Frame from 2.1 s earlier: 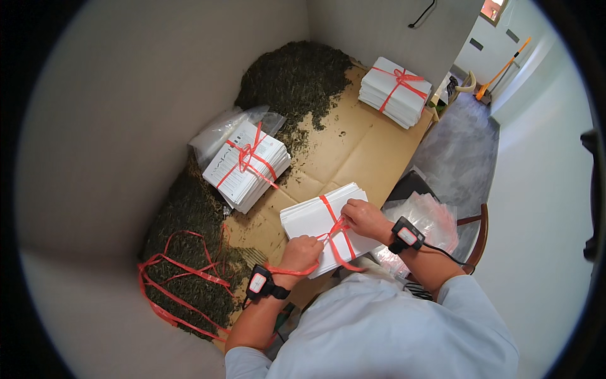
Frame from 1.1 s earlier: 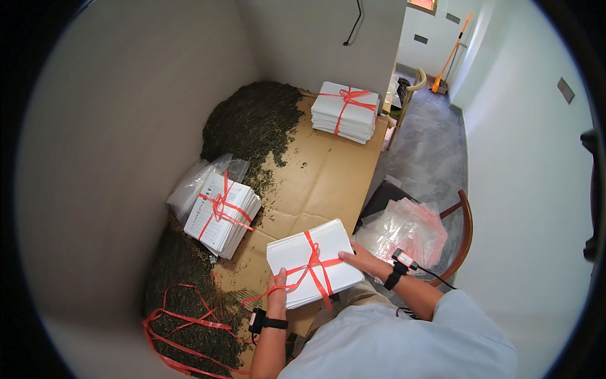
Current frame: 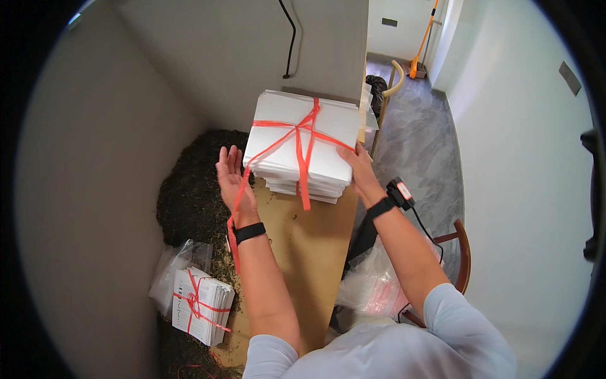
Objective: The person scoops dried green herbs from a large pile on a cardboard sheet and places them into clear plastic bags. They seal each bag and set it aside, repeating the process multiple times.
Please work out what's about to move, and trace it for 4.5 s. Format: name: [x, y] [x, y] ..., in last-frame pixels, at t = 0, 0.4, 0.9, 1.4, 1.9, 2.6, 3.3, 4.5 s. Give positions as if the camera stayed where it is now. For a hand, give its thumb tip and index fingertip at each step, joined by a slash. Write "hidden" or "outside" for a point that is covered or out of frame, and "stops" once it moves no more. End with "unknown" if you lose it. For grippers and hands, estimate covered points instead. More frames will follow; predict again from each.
plain white paper bundle tied with red ribbon: [303, 135] [306, 137] [304, 149] stops
printed paper bundle tied with red ribbon: [202, 305] [202, 305] [202, 305] [202, 305] [202, 305] [202, 305] [204, 303] [177, 322]
left hand: [217, 164]/[225, 147] [282, 230]/[284, 218] [273, 311]/[276, 301] [364, 349]/[364, 345] [296, 361]/[305, 356] [202, 343]/[203, 337] [211, 329]/[204, 325] [177, 357]/[171, 341]
right hand: [340, 149]/[343, 136] [333, 138]/[341, 130] [400, 252]/[402, 247] [381, 309]/[380, 300] outside/[318, 374] [247, 298]/[244, 281] [210, 286]/[210, 268] [185, 330]/[173, 284]

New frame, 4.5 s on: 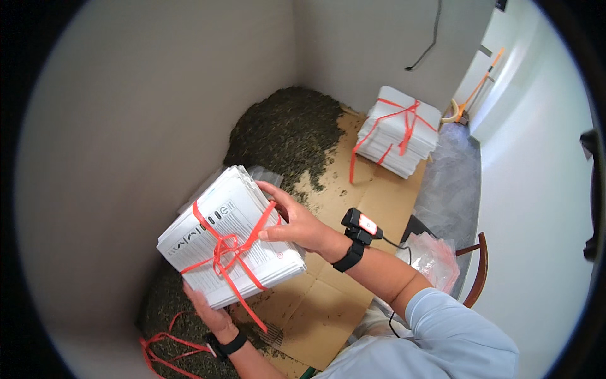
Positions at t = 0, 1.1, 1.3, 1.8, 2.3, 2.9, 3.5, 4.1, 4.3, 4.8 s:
printed paper bundle tied with red ribbon: [230, 239] [407, 105] [411, 107] [416, 103] stops
clear zip bag: hidden [244, 246] [244, 246] [244, 246] [244, 246] [245, 242] [248, 296] [256, 330] [254, 336] [259, 326]
clear zip bag: hidden hidden hidden hidden hidden hidden [243, 237] [246, 248] [234, 219] [277, 214]
left hand: [195, 292]/[190, 272] [346, 203]/[352, 194] [339, 216]/[347, 210] [285, 258]/[288, 251] [241, 308]/[242, 301] [249, 288]/[251, 282] [246, 306]/[243, 293] [243, 341]/[242, 325] [240, 339]/[242, 323] [245, 328]/[232, 315]
right hand: [263, 239]/[257, 187] [438, 113]/[431, 110] [439, 111]/[445, 103] [342, 159]/[334, 135] [260, 209]/[251, 192] [263, 198]/[263, 195] [239, 266]/[234, 262] [238, 227]/[237, 225] [227, 189]/[228, 186] [272, 183]/[271, 180]

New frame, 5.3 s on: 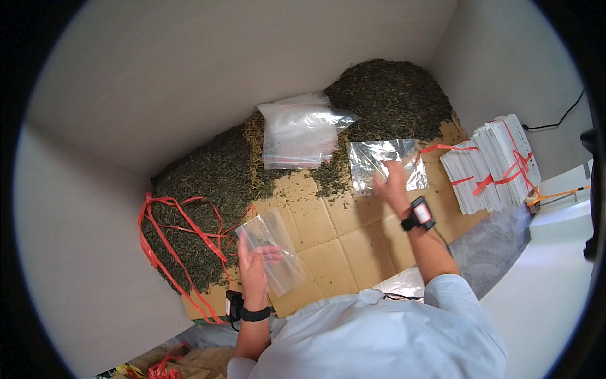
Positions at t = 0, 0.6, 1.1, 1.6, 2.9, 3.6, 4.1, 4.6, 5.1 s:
clear zip bag: [271, 251] [260, 252] [258, 220] [198, 267] [238, 244] [267, 232] [333, 238] [324, 237] [331, 240]
clear zip bag: [386, 166] [394, 157] [264, 225] [201, 267] [244, 238] [267, 232] [335, 240] [326, 239] [333, 241]
clear zip bag: hidden hidden hidden hidden hidden [301, 133] [301, 133] [295, 141] [314, 227]
left hand: [258, 246]/[245, 228] [247, 248]/[256, 239] [234, 229]/[239, 221] [174, 275]/[178, 267] [216, 248]/[221, 242] [271, 231]/[268, 228] [308, 249]/[304, 245] [297, 255]/[283, 240] [293, 252]/[303, 249]
right hand: [375, 175]/[382, 161] [385, 169]/[386, 170] [303, 271]/[297, 256] [338, 177]/[325, 164] [385, 233]/[372, 221] [366, 161]/[357, 150] [313, 162]/[308, 153] [326, 122]/[324, 119] [318, 243]/[319, 241]

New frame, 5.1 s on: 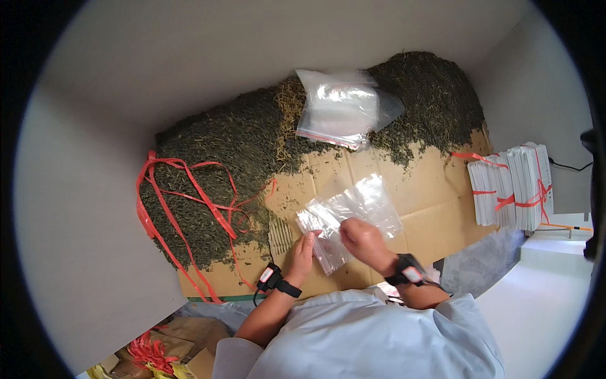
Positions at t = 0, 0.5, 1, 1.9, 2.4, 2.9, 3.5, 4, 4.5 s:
clear zip bag: [346, 214] [341, 223] [345, 230] [357, 231] [357, 231] [357, 231] hidden hidden hidden
clear zip bag: hidden hidden [376, 113] [376, 108] [358, 89] [346, 169] [365, 230] [367, 234] [368, 246]
clear zip bag: hidden hidden hidden hidden [358, 93] [376, 172] [378, 177] [378, 177] [374, 171]
left hand: [309, 235]/[319, 233] [315, 232]/[315, 232] [317, 238]/[298, 216] [319, 246]/[308, 224] [333, 217]/[317, 189] [318, 174]/[318, 162] [331, 240]/[332, 235] [323, 243]/[320, 227] [325, 242]/[329, 226]
right hand: [345, 232]/[347, 230] [342, 207]/[341, 194] [364, 198]/[358, 191] [358, 118]/[358, 116] [384, 105]/[386, 102] [373, 196]/[370, 194] [406, 219]/[404, 206] [401, 200]/[414, 194] [401, 182]/[406, 185]

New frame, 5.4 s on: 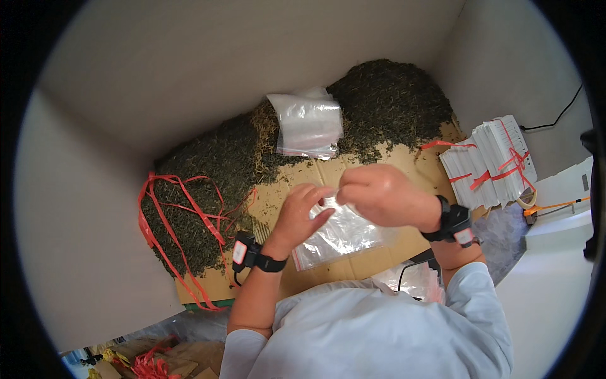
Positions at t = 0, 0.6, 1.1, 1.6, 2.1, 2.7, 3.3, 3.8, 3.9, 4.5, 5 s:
clear zip bag: [343, 207] [358, 232] [335, 223] [333, 226] stops
small bunch of clear zip bags: hidden hidden hidden [309, 132] [309, 132] [308, 130] [312, 100] [293, 158] [290, 165] [255, 186] [241, 187]
left hand: [331, 214]/[327, 187] [332, 237]/[335, 218] [287, 228]/[282, 226] [304, 248]/[291, 225] [310, 260]/[295, 238] [332, 276]/[325, 250] [318, 246]/[303, 218] [289, 168]/[286, 163] [282, 173]/[275, 166] [240, 194]/[238, 184] [229, 197]/[224, 186]
right hand: [358, 201]/[351, 199] [366, 212]/[356, 214] [367, 199]/[360, 194] [361, 207]/[352, 195] [302, 230]/[289, 216] [316, 150]/[313, 135] [324, 102]/[329, 105] [308, 175]/[306, 170] [321, 155]/[319, 150] [334, 132]/[341, 132] [329, 120]/[332, 119]

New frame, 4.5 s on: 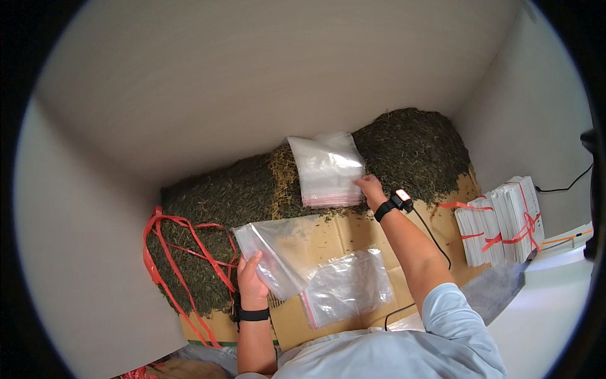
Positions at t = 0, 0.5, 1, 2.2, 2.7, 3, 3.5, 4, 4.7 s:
small bunch of clear zip bags: [276, 252] [260, 249] [267, 267] stops
thick stack of clear zip bags: [329, 171] [329, 171] [298, 174] [232, 182] [280, 200] [286, 214] [282, 215] [354, 246] [343, 284]
left hand: [257, 252]/[254, 239] [244, 251]/[238, 237] [282, 214]/[285, 197] [183, 200]/[183, 179] [244, 203]/[215, 158] [247, 202]/[213, 156] [257, 222]/[252, 199] [298, 257]/[290, 237] [308, 298]/[290, 287]
right hand: [353, 180]/[360, 180] [351, 172]/[353, 169] [326, 176]/[329, 167] [322, 172]/[314, 165] [272, 174]/[272, 162] [280, 192]/[280, 180] [335, 204]/[330, 186] [404, 223]/[374, 216] [380, 272]/[389, 254]

